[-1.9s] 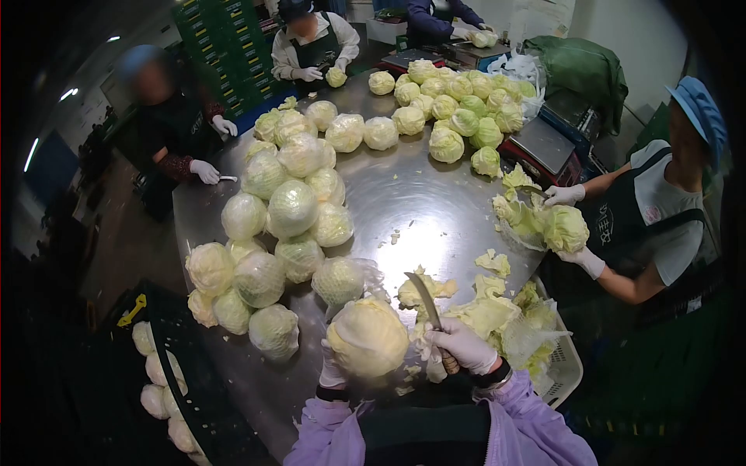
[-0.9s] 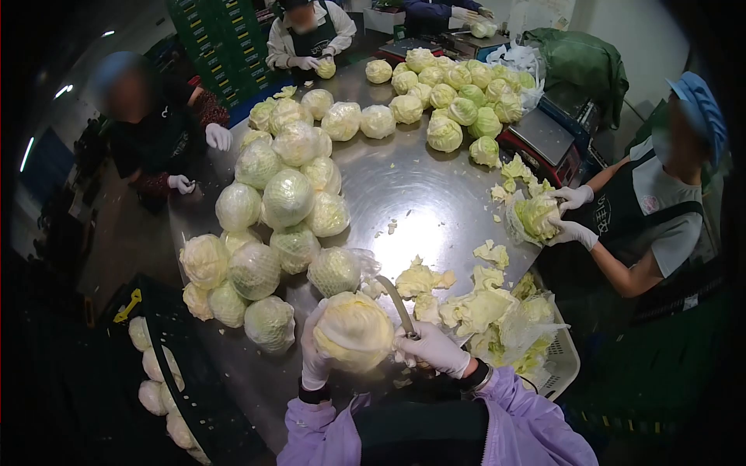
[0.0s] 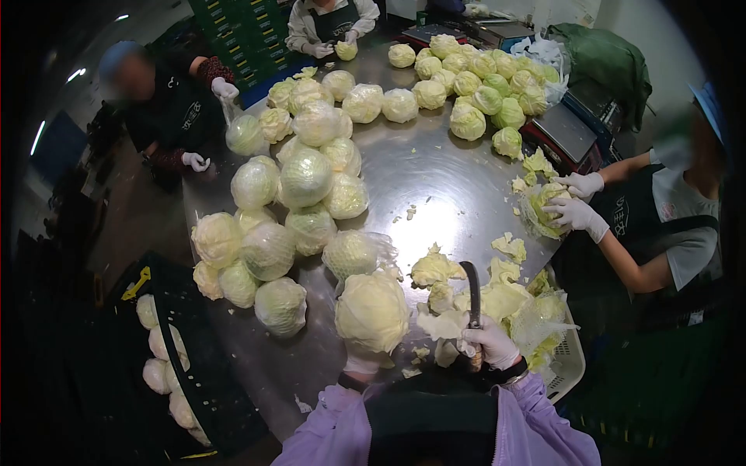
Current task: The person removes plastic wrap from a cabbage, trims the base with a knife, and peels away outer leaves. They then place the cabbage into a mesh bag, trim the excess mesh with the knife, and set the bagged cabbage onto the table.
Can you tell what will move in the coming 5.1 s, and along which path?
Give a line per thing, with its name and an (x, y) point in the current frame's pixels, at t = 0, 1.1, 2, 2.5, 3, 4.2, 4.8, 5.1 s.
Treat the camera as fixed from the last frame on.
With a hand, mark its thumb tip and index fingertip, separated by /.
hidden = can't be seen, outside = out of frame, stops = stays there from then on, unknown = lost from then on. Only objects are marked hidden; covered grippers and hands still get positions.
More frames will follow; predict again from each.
pale cabbage head: (372, 312) (438, 315) (401, 130) stops
pale cabbage head: (217, 239) (217, 239) (217, 239) (217, 237) (186, 293) (331, 350) (354, 339) (344, 346)
curved knife: (474, 305) (454, 363) hidden hidden (414, 249) (517, 231) (496, 254) (483, 268)
clump of loose cabbage leaves: (435, 268) (435, 268) (430, 274) (437, 267) (443, 267) (506, 247) hidden hidden
large torn cabbage leaves: (495, 299) (495, 299) (506, 282) (526, 317) (526, 317) hidden hidden hidden
left hand: (394, 332)/(384, 301) (403, 348)/(377, 298) (229, 309)/(206, 306) (210, 231)/(191, 244) (205, 293)/(182, 278) (287, 341)/(312, 330) (372, 355)/(335, 315) (367, 370)/(315, 337)
right hand: (463, 333)/(463, 332) (457, 322)/(443, 307) (436, 281)/(438, 264) (541, 294)/(556, 274) (402, 256)/(406, 242) (515, 248)/(518, 232) (398, 293)/(386, 283) (451, 346)/(423, 338)

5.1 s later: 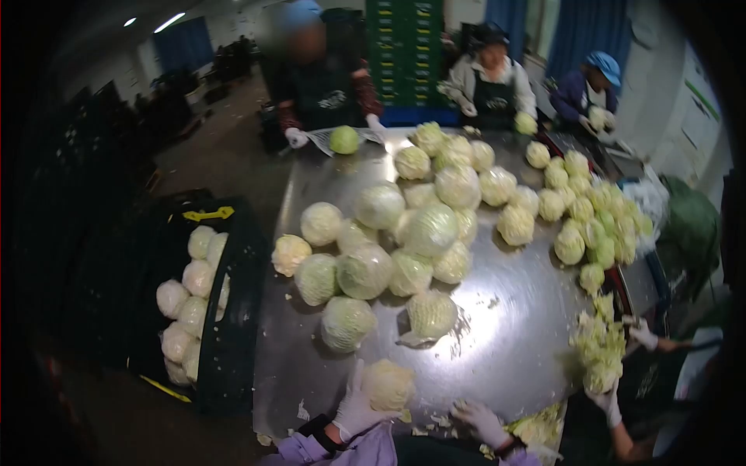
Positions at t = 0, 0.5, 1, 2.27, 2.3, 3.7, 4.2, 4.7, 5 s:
pale cabbage head: (388, 387) (394, 393) (389, 412) (414, 407) (417, 410) (414, 408) (409, 408) (406, 402) (414, 408)
curved knife: (529, 376) (502, 388) hidden (474, 401) (478, 402) (498, 408) (447, 403) (453, 394) (499, 403)
left hand: (399, 416)/(370, 367) (414, 410)/(394, 369) (400, 411)/(385, 376) (405, 417)/(401, 383) (408, 423)/(405, 387) (414, 416)/(403, 377) (397, 420)/(383, 383) (397, 408)/(391, 373) (431, 420)/(423, 378)
right hand: (466, 427)/(450, 411) (485, 410)/(489, 398) (386, 440)/(389, 416) (464, 416)/(463, 409) (467, 415)/(466, 409) (488, 416)/(489, 413) (439, 417)/(439, 408) (443, 406)/(436, 403) (482, 413)/(477, 411)

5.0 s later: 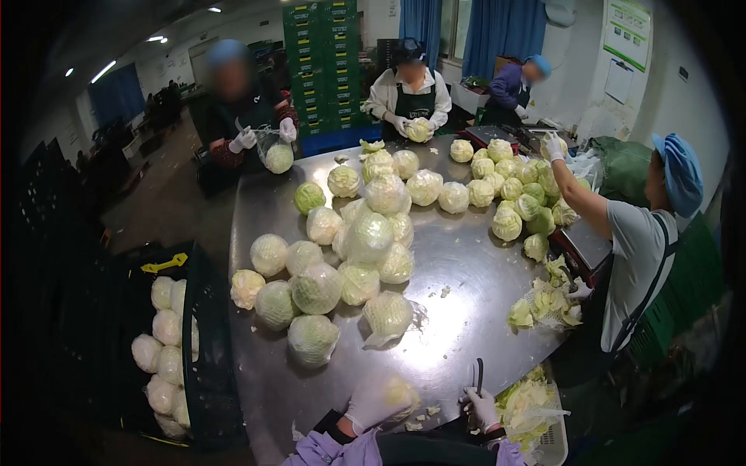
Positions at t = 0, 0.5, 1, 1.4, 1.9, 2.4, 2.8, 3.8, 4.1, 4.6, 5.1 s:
pale cabbage head: (394, 397) (377, 407) (389, 402) (418, 398) (421, 395) (424, 389) (408, 391) (404, 395) (411, 400) (414, 396) (417, 394)
curved knife: (479, 379) (487, 374) (419, 384) (451, 397) (433, 404) (437, 399) (441, 390) (432, 376) (442, 375) (422, 389) (438, 368)
left hand: (415, 405)/(394, 369) (380, 426)/(368, 392) (407, 414)/(395, 387) (425, 418)/(408, 382) (424, 413)/(405, 378) (431, 398)/(412, 372) (408, 404)/(396, 373) (398, 406)/(381, 378) (407, 410)/(383, 383) (420, 399)/(392, 377) (419, 398)/(395, 376)
right hand: (466, 392)/(461, 392) (475, 388)/(472, 384) (413, 399)/(408, 403) (445, 416)/(443, 408) (447, 426)/(447, 415) (449, 423)/(452, 416) (441, 405)/(439, 404) (444, 392)/(444, 380) (441, 395)/(437, 391) (432, 405)/(445, 383) (444, 382)/(446, 379)

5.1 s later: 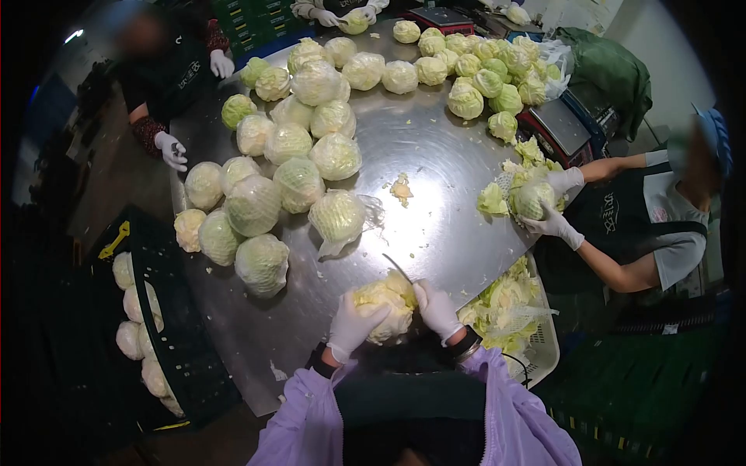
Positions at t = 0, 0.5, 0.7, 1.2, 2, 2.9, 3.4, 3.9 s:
pale cabbage head: (384, 308) (385, 321) (386, 316) (386, 309) (385, 308) (382, 311) (373, 307) (367, 308)
curved knife: (403, 274) (425, 273) (416, 274) (391, 277) (388, 277) (422, 249) (387, 295) (400, 269)
left hand: (386, 313)/(356, 290) (384, 334)/(352, 305) (381, 323)/(357, 295) (395, 323)/(371, 284) (400, 321)/(382, 282) (378, 321)/(375, 296) (382, 331)/(364, 288) (374, 323)/(349, 286)
right hand: (412, 291)/(415, 285) (424, 293)/(434, 277) (407, 320)/(416, 285) (401, 293)/(403, 278) (396, 295)/(401, 281) (420, 274)/(424, 271) (392, 322)/(401, 298) (410, 291)/(411, 281)

